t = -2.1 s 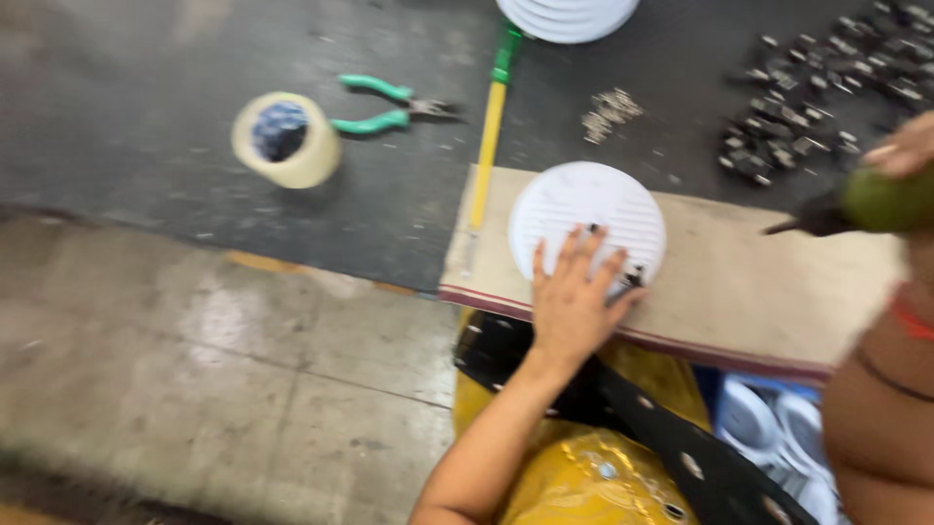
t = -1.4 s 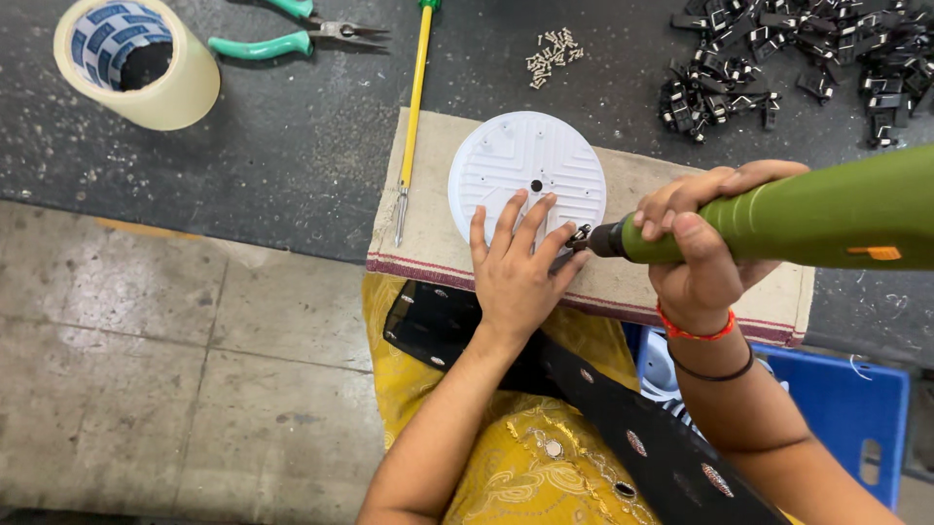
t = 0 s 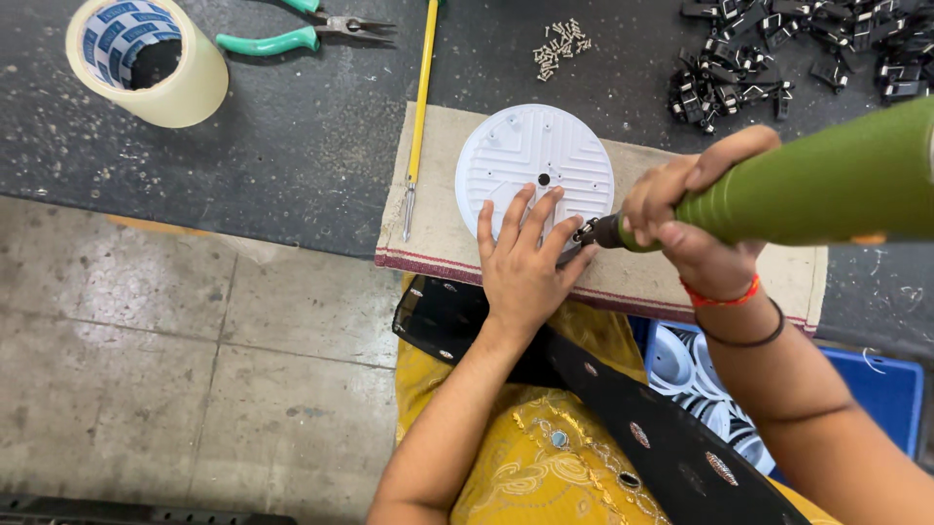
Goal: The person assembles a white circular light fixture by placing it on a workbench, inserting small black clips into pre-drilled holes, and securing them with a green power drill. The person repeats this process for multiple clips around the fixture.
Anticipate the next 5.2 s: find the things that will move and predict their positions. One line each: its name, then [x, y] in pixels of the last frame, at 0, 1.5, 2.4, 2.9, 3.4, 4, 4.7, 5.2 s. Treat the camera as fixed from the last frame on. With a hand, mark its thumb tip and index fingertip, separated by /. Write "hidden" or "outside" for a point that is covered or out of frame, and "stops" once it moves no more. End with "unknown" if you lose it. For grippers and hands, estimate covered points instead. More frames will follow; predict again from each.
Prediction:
green power drill: [795, 190] outside [791, 205] [780, 206] [789, 208] [877, 110] [911, 56] [911, 56]
white round light fixture: [534, 179] [534, 179] [534, 179] [534, 179] [534, 179] [557, 206] [619, 236] [621, 236]
black spring clip: [581, 236] [581, 236] [581, 236] [581, 236] [581, 236] [593, 271] [647, 267] [657, 243]
left hand: [592, 249]/[576, 221] [594, 247]/[579, 221] [588, 243]/[576, 216] [589, 243]/[573, 214] [595, 244]/[568, 198] [588, 295]/[580, 255] [605, 294]/[609, 238] [612, 292]/[623, 235]
right hand: [671, 224]/[714, 170] outside [726, 199]/[756, 179] [717, 198]/[754, 175] [690, 211]/[728, 181] [802, 122]/[842, 89] [740, 297]/[779, 210] [671, 247]/[644, 231]

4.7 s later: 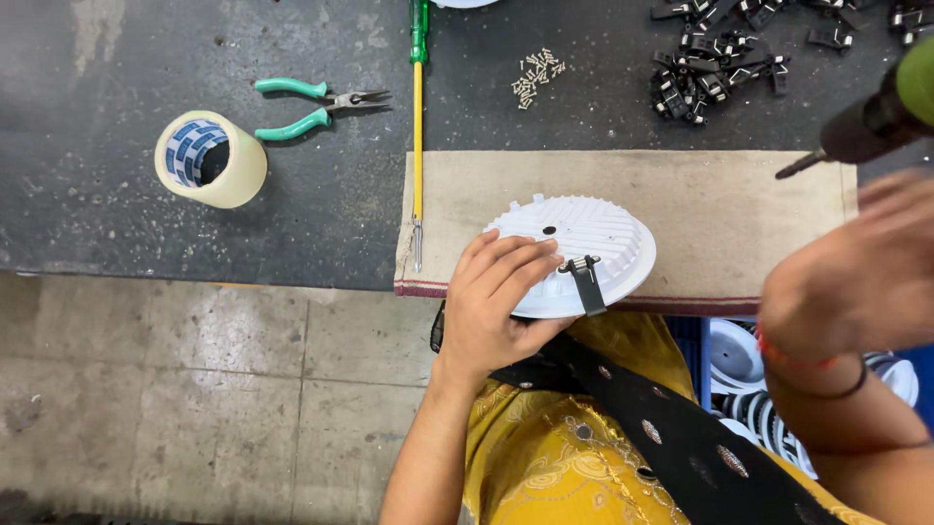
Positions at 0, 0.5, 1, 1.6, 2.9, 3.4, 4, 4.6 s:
white round light fixture: [566, 254] [572, 253] [592, 287] [531, 218] [522, 192] stops
black spring clip: [585, 281] [599, 257] [522, 281] [484, 166] [508, 134] stops
black spring clip: hidden hidden hidden hidden [562, 284] [560, 288] [585, 330] [575, 330]
left hand: [568, 307]/[556, 257] [576, 304]/[569, 253] [507, 254]/[486, 218] [522, 235]/[472, 190] [551, 290]/[548, 277] [545, 291]/[549, 296] [572, 335]/[578, 331] [565, 329]/[567, 323]
right hand: [668, 303]/[690, 218] [617, 258]/[604, 243] [622, 298]/[622, 254] [704, 151]/[712, 140] [580, 292]/[574, 274] [578, 290]/[569, 282] [595, 343]/[595, 343] [587, 340]/[586, 334]

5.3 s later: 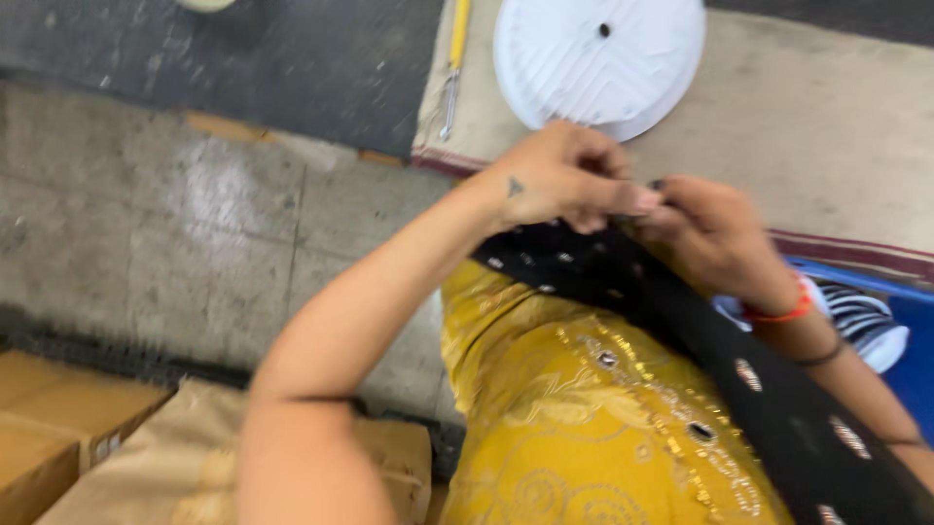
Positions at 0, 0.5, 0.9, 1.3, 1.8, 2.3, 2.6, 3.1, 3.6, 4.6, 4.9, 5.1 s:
black spring clip: [649, 197] [628, 127] [626, 136] [619, 136] [618, 144] hidden hidden hidden hidden hidden [633, 129] [646, 140]
left hand: [650, 197]/[620, 196] [627, 115]/[616, 86] [618, 126]/[605, 92] [623, 89]/[632, 74] [615, 96]/[631, 82] [659, 74]/[661, 72] [655, 78]/[658, 75] [663, 88]/[667, 80] [663, 79]/[663, 80] [632, 79]/[648, 74] [633, 76]/[648, 73] [638, 89]/[646, 84]
right hand: [652, 209]/[652, 210] [608, 151]/[644, 159] [604, 160]/[642, 162] [657, 130]/[672, 129] [651, 104]/[660, 84] [616, 155]/[624, 144] [621, 162]/[620, 136] [605, 180]/[627, 173] [609, 175]/[624, 167] [626, 164]/[631, 134] [714, 129]/[729, 118] [755, 48]/[769, 40]

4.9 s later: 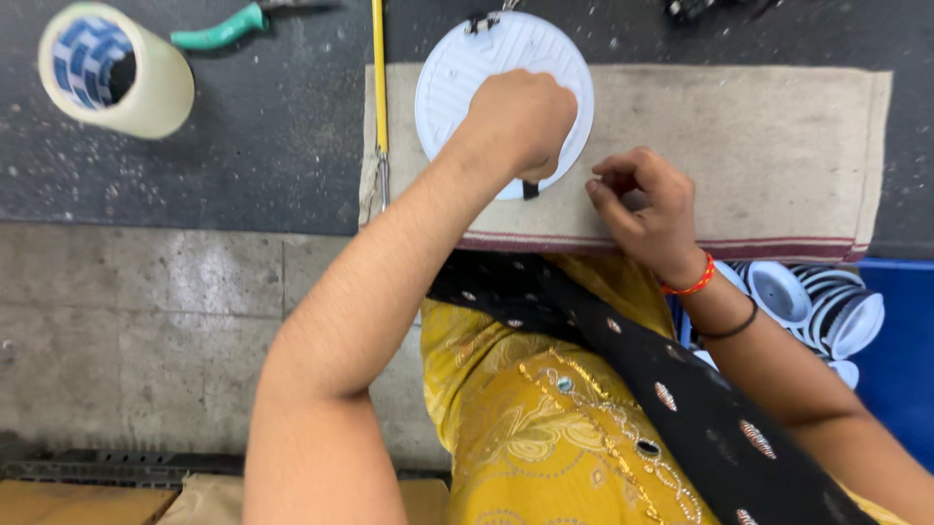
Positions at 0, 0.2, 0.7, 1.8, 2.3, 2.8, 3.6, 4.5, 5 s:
green power drill: [789, 79] [789, 79] [789, 79] outside [759, 28] [731, 108] [695, 136] outside outside
black spring clip: [530, 188] [541, 197] [544, 171] [539, 182] [546, 184] [548, 182] [553, 183] [543, 185] [543, 185]
left hand: [518, 144]/[532, 140] [524, 156]/[532, 150] [546, 173]/[530, 169] [541, 185]/[524, 182] [547, 189]/[530, 185] [550, 188]/[529, 188] [551, 186]/[530, 185] outside outside
right hand: [593, 183]/[602, 173] [608, 116]/[617, 108] outside [625, 118]/[627, 103] [706, 43]/outside [672, 98]/[722, 69] [617, 134]/[669, 101] [733, 17]/outside [758, 15]/outside

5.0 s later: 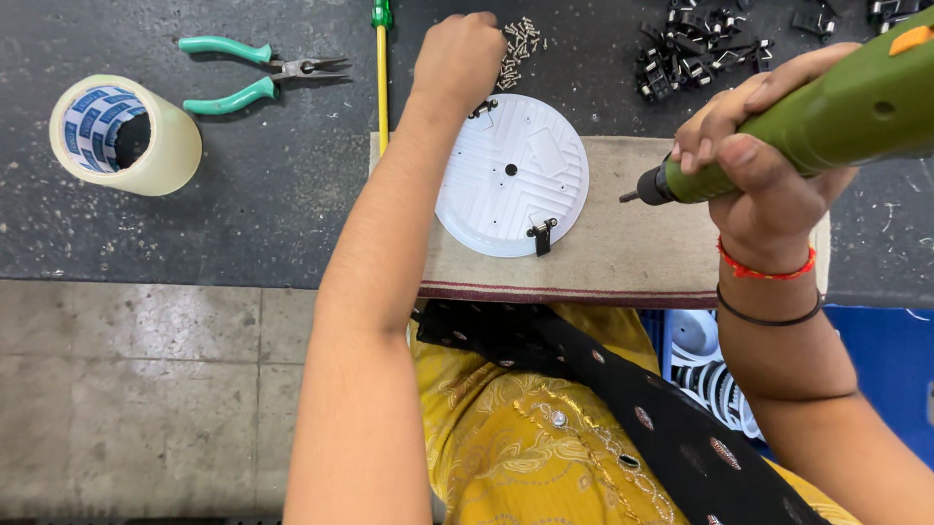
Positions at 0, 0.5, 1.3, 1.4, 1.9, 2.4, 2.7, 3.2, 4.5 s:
green power drill: [817, 120] [796, 139] [778, 157] [775, 156] [771, 161] [750, 179] [724, 192] [715, 195] [688, 104]
left hand: [481, 52]/[487, 54] [521, 193]/[518, 186] [530, 247]/[528, 233] [527, 248]/[525, 234] [525, 249]/[525, 234] [523, 264]/[505, 220] [527, 264]/[505, 211] [527, 264]/[506, 213] [533, 275]/[520, 219]
right hand: [733, 133]/[771, 104] [705, 162]/[747, 126] [678, 186]/[720, 152] [676, 188]/[716, 155] [672, 192]/[711, 158] [644, 206]/[685, 173] [610, 212]/[650, 183] [604, 214]/[644, 184] [580, 179]/[604, 135]

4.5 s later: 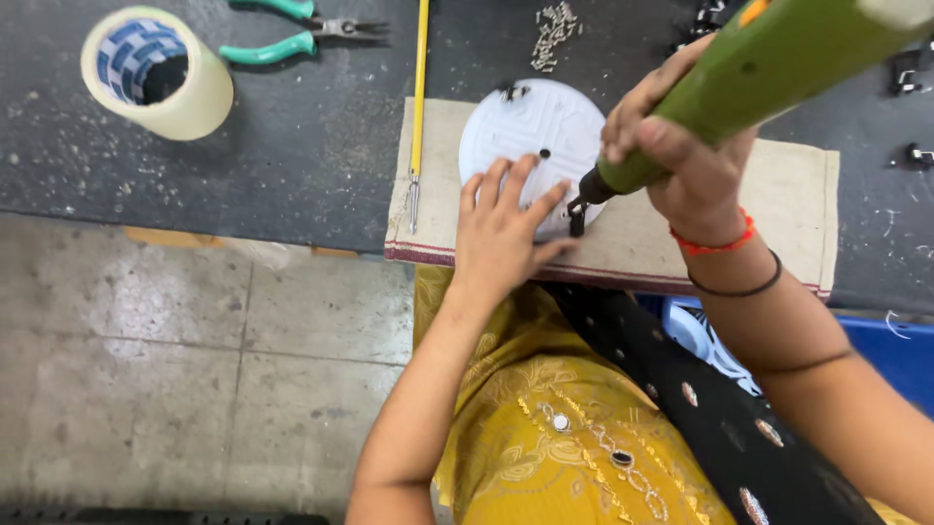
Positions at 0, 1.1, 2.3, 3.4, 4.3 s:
green power drill: [744, 76] outside outside [876, 117] [839, 143]
white round light fixture: [534, 156] [558, 237] [930, 209] stops
black spring clip: [512, 92] [528, 168] hidden hidden hidden
black spring clip: [576, 217] [603, 262] hidden hidden hidden
white round light fixture: hidden hidden outside [555, 187] [548, 190]
left hand: [569, 244]/[563, 185] [586, 276]/[620, 230] outside [564, 257]/[574, 172] [608, 234]/[571, 175]
right hand: [649, 130]/[675, 89] [640, 256]/[641, 223] [895, 230]/[890, 232] [680, 163]/[719, 145] [656, 186]/[695, 159]

